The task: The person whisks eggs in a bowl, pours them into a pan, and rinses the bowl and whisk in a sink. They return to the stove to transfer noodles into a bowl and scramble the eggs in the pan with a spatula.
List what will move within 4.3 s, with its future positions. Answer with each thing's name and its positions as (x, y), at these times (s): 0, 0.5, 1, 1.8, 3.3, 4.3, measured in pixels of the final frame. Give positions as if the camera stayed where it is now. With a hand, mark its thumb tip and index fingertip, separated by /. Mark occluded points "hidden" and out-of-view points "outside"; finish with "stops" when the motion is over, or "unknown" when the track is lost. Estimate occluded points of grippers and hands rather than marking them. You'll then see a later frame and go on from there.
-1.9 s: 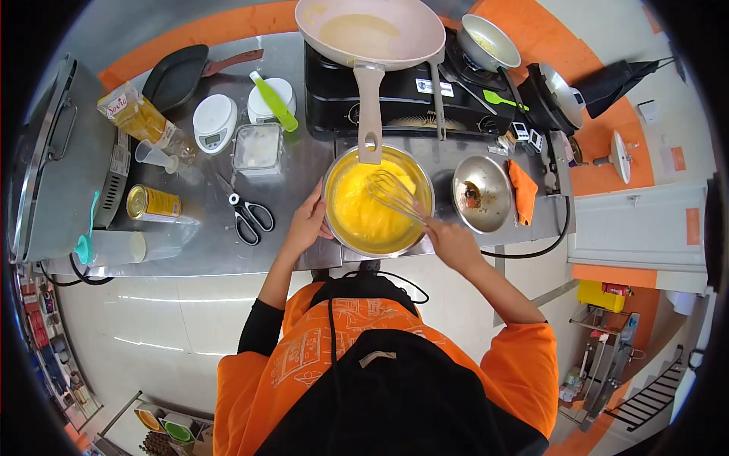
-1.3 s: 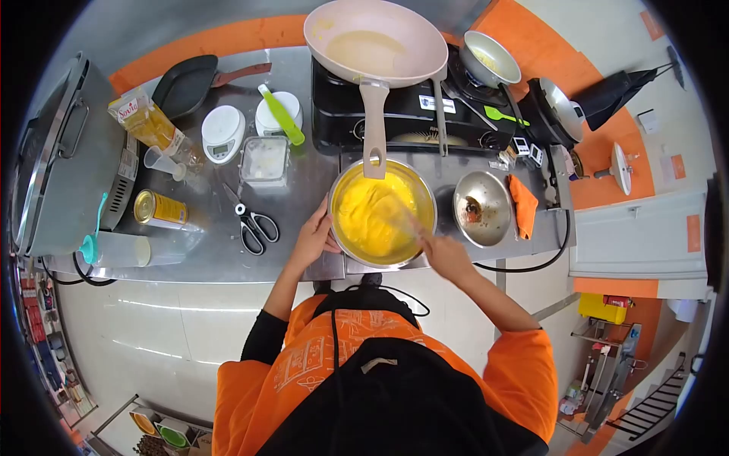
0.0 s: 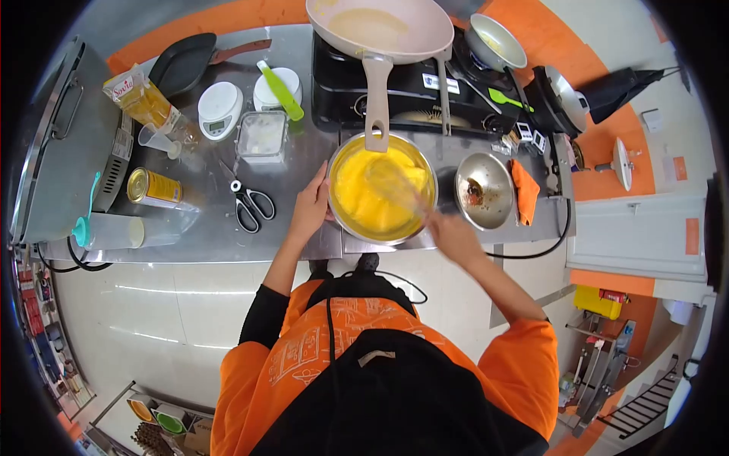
metal wire whisk: (408, 195) (403, 226) (415, 200) (405, 195) (409, 196) (413, 195)
left hand: (329, 184)/(321, 163) (326, 187)/(301, 160) (344, 200)/(328, 174) (338, 172)/(338, 156) (327, 173)/(323, 156) (336, 180)/(335, 156)
right hand: (425, 224)/(420, 194) (421, 246)/(409, 221) (431, 220)/(422, 193) (431, 214)/(422, 189) (428, 226)/(421, 198) (420, 222)/(413, 197)

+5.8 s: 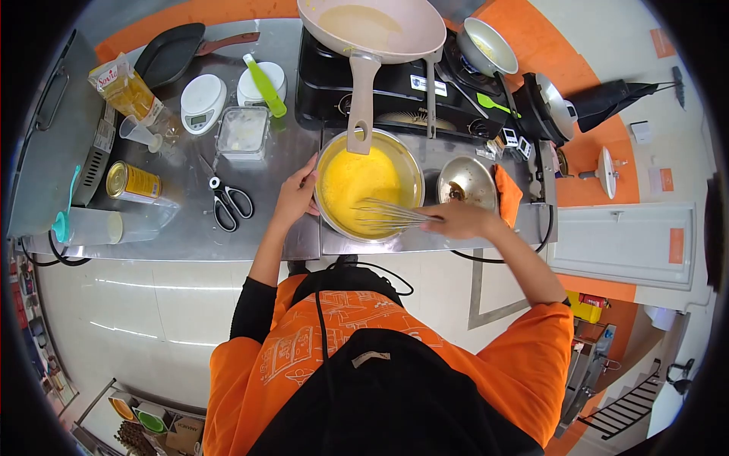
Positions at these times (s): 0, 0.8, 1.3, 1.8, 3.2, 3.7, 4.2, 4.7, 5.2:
metal wire whisk: (406, 215) (385, 210) (401, 194) (386, 204) (388, 210) (400, 191) (384, 208) (381, 217) (399, 202)
left hand: (315, 174)/(316, 158) (310, 176)/(307, 159) (308, 177)/(306, 160) (306, 177)/(304, 163) (309, 182)/(299, 167) (307, 181)/(299, 169) (307, 177)/(296, 171) (313, 172)/(301, 172) (318, 170)/(306, 170)
right hand: (423, 223)/(412, 208) (404, 234)/(396, 210) (412, 223)/(409, 196) (405, 231)/(401, 204) (402, 231)/(397, 206) (405, 225)/(404, 198) (402, 225)/(400, 196) (398, 240)/(394, 214) (404, 230)/(404, 203)

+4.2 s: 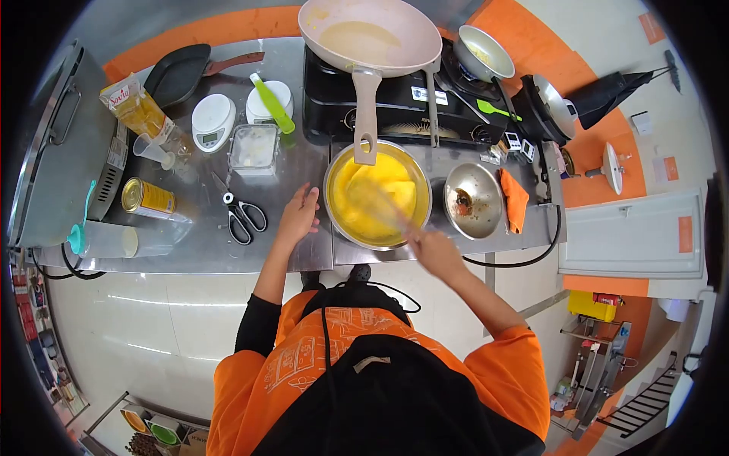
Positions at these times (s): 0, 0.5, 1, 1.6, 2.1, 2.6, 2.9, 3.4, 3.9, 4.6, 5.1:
large steel mixing bowl: (377, 195) (377, 195) (378, 194) (379, 195) (378, 231) (423, 275) (467, 236) (429, 22) outside outside outside
metal wire whisk: (393, 217) (390, 226) (407, 210) (418, 208) (428, 257) (504, 303) (567, 268) (543, 38) (466, 1) (461, 17) (464, 22)
left hand: (317, 190)/(307, 185) (323, 185)/(312, 185) (328, 183)/(316, 184) (338, 202)/(329, 175) (336, 240)/(334, 218) (367, 271)/(372, 222) (387, 219)/(399, 164) (342, 13)/(346, 5) outside outside outside
right hand: (411, 232)/(407, 204) (407, 247)/(403, 222) (413, 237)/(412, 210) (425, 236)/(427, 204) (446, 290)/(438, 261) (525, 351)/(531, 331) (587, 330)/(593, 299) (570, 81)/(550, 56) (481, 10)/(463, 2) (471, 21)/(456, 13) (473, 25)/(458, 21)

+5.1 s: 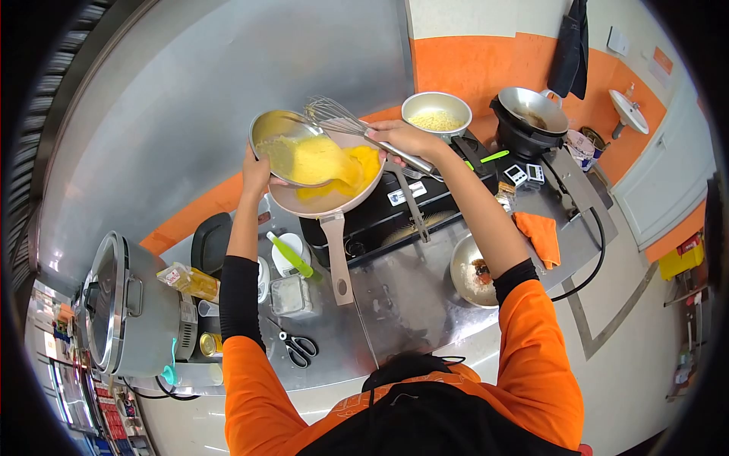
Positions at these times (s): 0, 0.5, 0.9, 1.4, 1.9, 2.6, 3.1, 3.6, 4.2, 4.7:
large steel mixing bowl: (296, 148) (299, 136) (298, 128) (269, 122) (248, 127) (180, 188) (200, 200) (599, 324) (643, 389) (689, 345)
metal wire whisk: (367, 133) (361, 136) (350, 133) (354, 160) (347, 178) (347, 181) (324, 159) (582, 386) (642, 408) hidden
left hand: (268, 153)/(259, 133) (272, 148)/(262, 111) (267, 154)/(263, 110) (243, 153)/(225, 116) (249, 160)/(221, 133) (215, 181)/(179, 184) (225, 198)/(223, 189) (493, 311)/(464, 255) (617, 375)/(617, 356) (676, 331)/(675, 325)
right hand: (371, 135)/(366, 132) (370, 148)/(370, 139) (371, 152)/(364, 132) (377, 177)/(368, 156) (379, 193)/(367, 174) (370, 188)/(364, 168) (346, 168)/(337, 180) (590, 384)/(558, 397) (644, 407)/(637, 409) unknown

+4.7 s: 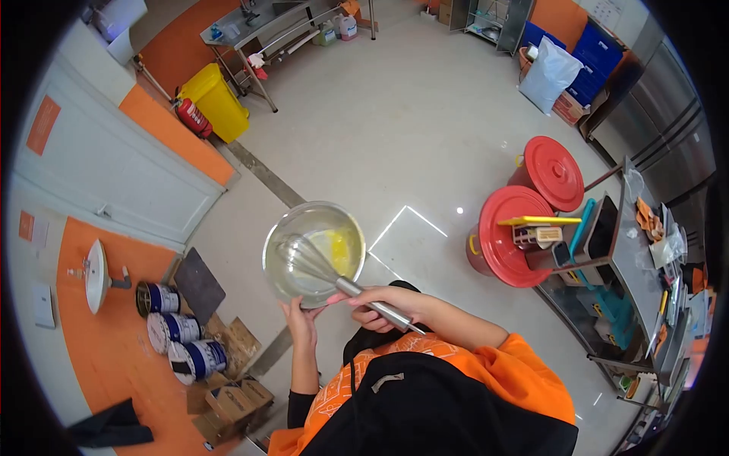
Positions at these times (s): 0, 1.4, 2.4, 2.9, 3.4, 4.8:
large steel mixing bowl: (314, 254) (273, 12) (275, 22) stops
metal wire whisk: (342, 283) (289, 10) (286, 27) (288, 33) hidden hidden
left hand: (299, 297)/(290, 286) (264, 19)/(264, 21) (271, 27)/(269, 30) (266, 29)/(260, 31) outside (244, 29)/(241, 27)
right hand: (352, 299)/(332, 304) (281, 1)/(282, 4) (282, 21)/(288, 20) (290, 25)/(291, 25) (262, 6)/(260, 8) (261, 19)/(259, 18)

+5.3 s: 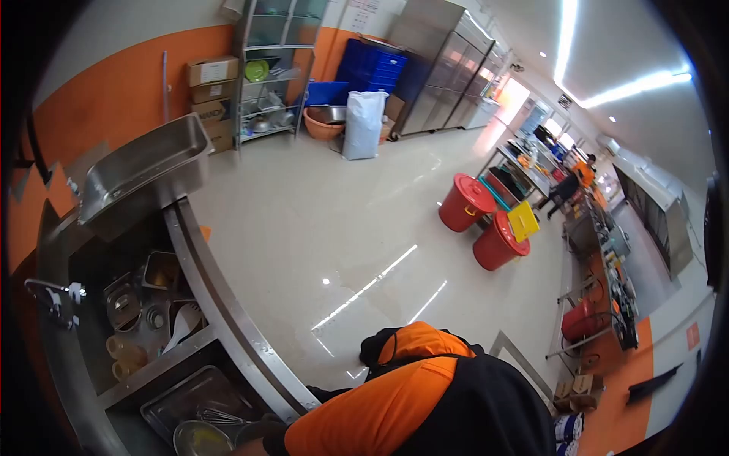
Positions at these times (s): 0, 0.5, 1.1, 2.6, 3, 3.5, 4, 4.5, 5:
left hand: (169, 409)/(153, 406) (188, 376)/(175, 369) (208, 344)/(197, 338) (484, 215)/(477, 217) (579, 221)/(579, 223) (566, 244)/(567, 242) (594, 262)/(594, 263) (606, 267)/(604, 269) (623, 277)/(623, 280)
right hand: (235, 439)/(241, 444) (256, 423)/(261, 426) (270, 407)/(275, 408) (534, 302)/(531, 303) (547, 312)/(544, 314) (577, 288)/(575, 288) (605, 297)/(603, 297) (626, 298)/(626, 300) (625, 302)/(626, 303)

